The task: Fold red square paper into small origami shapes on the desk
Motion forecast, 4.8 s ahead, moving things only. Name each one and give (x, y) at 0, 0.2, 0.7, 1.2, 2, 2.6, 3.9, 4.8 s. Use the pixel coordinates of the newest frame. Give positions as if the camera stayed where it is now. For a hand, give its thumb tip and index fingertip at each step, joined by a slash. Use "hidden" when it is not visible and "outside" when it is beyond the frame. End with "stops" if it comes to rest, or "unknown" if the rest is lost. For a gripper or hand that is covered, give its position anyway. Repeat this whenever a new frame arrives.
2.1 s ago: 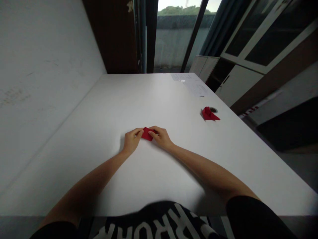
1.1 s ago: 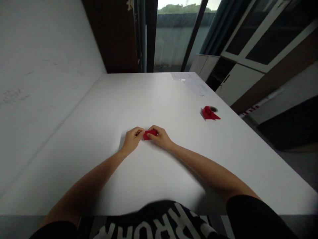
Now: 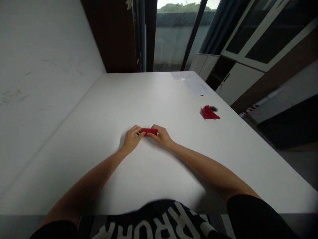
right hand: (148, 133)/(151, 135) (150, 134)/(149, 135) (150, 137)/(148, 136) (150, 135)/(151, 137) (150, 135)/(150, 133) (149, 134)/(149, 135) (149, 131)/(151, 136) (152, 127)/(156, 135)

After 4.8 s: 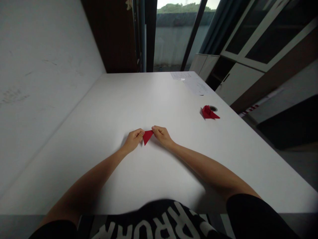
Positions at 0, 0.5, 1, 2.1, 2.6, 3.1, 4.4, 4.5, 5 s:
red origami paper: (148, 136) (147, 131) (145, 129) (149, 134) (148, 134) stops
left hand: (145, 131)/(143, 138) (144, 130)/(143, 135) (143, 130)/(141, 134) (147, 136)/(145, 139) (146, 133)/(146, 137) (146, 132)/(145, 137) (147, 136)/(146, 129) (146, 134)/(146, 129) (144, 134)/(145, 132)
right hand: (152, 127)/(156, 135) (147, 134)/(149, 141) (147, 135)/(152, 142) (148, 133)/(150, 140) (151, 131)/(154, 140) (149, 134)/(151, 141) (150, 135)/(153, 134) (150, 133)/(153, 131) (150, 133)/(150, 130)

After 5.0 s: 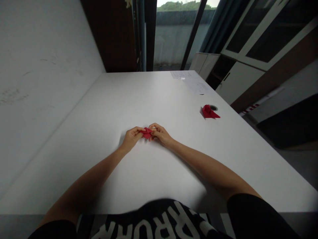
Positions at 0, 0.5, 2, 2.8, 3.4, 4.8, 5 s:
left hand: (144, 134)/(145, 131) (145, 135)/(146, 130) (145, 134)/(147, 133) (139, 131)/(140, 132) (139, 129)/(139, 129) stops

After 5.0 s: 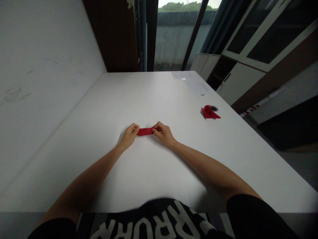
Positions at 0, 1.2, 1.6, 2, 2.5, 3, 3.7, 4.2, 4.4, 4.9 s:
left hand: (139, 128)/(139, 129) (145, 136)/(142, 138) (143, 136)/(143, 138) (142, 135)/(141, 137) (144, 136)/(142, 139) (143, 136)/(142, 138) (138, 133)/(137, 135) (140, 132)/(138, 134) (139, 131)/(138, 134) (137, 129)/(137, 131)
right hand: (153, 130)/(155, 131) (149, 136)/(151, 137) (148, 137)/(151, 137) (150, 135)/(152, 136) (150, 136)/(152, 137) (150, 136)/(152, 137) (153, 132)/(154, 132) stops

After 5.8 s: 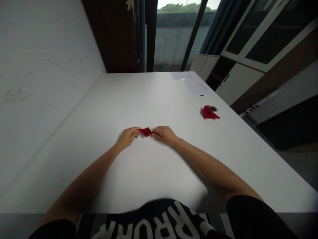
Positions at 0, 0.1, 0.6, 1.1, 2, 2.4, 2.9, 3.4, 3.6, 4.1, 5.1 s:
red origami paper: (146, 132) (146, 132) (144, 130) (142, 130) (143, 129) (163, 114) (204, 109) (198, 112) stops
left hand: (138, 131)/(142, 130) (138, 131)/(142, 131) (140, 127)/(141, 128) (139, 126)/(141, 127) (141, 128)/(141, 127) (140, 129)/(141, 125) (137, 128)/(138, 127) (142, 136)/(143, 126) (143, 139)/(143, 125) stops
right hand: (153, 134)/(153, 135) (153, 134)/(153, 134) (151, 134)/(151, 134) (147, 137)/(148, 138) (148, 136)/(150, 137) (167, 118)/(168, 120) (204, 111)/(206, 112) (157, 134)/(155, 124) (156, 138)/(155, 124) (154, 140)/(153, 126) (154, 139)/(152, 125)

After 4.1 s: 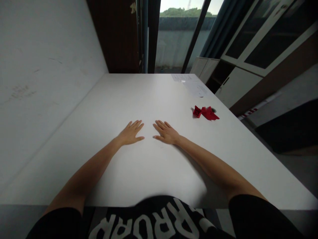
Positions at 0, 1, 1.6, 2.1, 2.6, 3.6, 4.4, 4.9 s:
red origami paper: (197, 112) (197, 112) (197, 112) (200, 111) (195, 110) (147, 125) (141, 128) (146, 128)
left hand: (144, 138)/(145, 125) (144, 137)/(144, 123) (144, 137)/(145, 124) (136, 127)/(133, 131) (138, 127)/(133, 132) (139, 125)/(140, 121) (136, 121)/(135, 124) (138, 122)/(138, 126)
right hand: (155, 138)/(154, 124) (155, 137)/(153, 124) (154, 139)/(153, 126) (200, 112)/(202, 111) (198, 114)/(201, 112) (154, 127)/(153, 128) (149, 135)/(149, 135) (151, 131)/(148, 127)

